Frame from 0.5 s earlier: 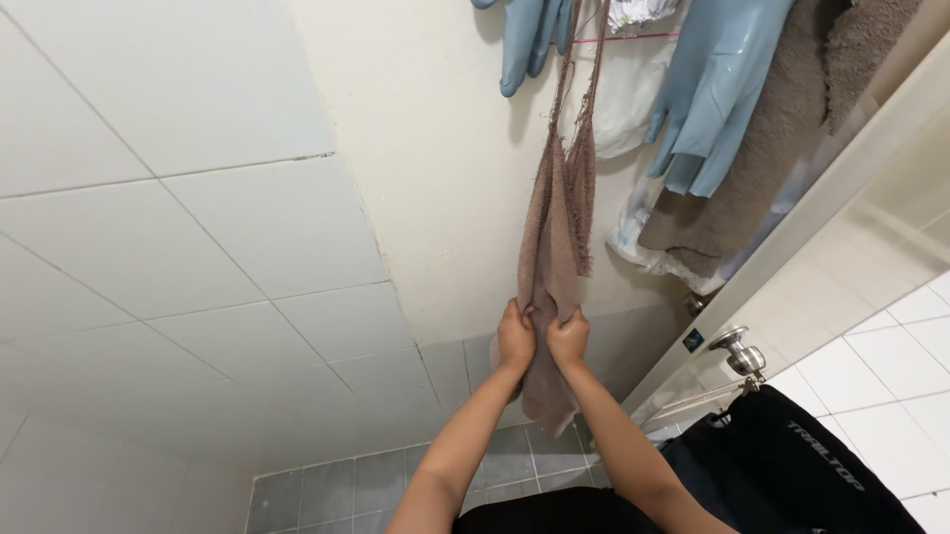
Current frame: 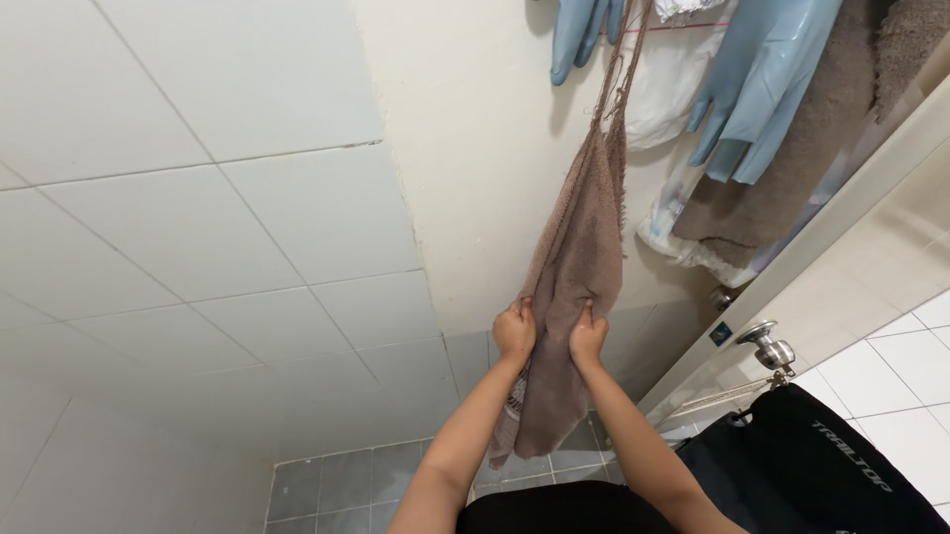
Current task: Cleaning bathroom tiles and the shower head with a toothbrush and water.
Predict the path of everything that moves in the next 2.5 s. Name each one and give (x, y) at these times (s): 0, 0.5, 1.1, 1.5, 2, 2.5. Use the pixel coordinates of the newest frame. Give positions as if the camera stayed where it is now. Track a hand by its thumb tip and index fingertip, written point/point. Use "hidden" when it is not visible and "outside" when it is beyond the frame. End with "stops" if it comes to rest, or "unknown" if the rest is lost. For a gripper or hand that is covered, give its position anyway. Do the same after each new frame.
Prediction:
frayed brown towel: (572, 282) (565, 261) (543, 281) (549, 266) (548, 257) (520, 298)
left hand: (529, 298)/(524, 311) (565, 322)/(525, 292) (527, 317)/(514, 305) (541, 324)/(516, 310) (529, 336)/(518, 317) (393, 404)/(389, 400)
right hand: (588, 298)/(582, 325) (551, 316)/(553, 336) (548, 335)/(543, 316) (536, 317)/(540, 313) (542, 320)/(527, 314) (422, 420)/(431, 387)

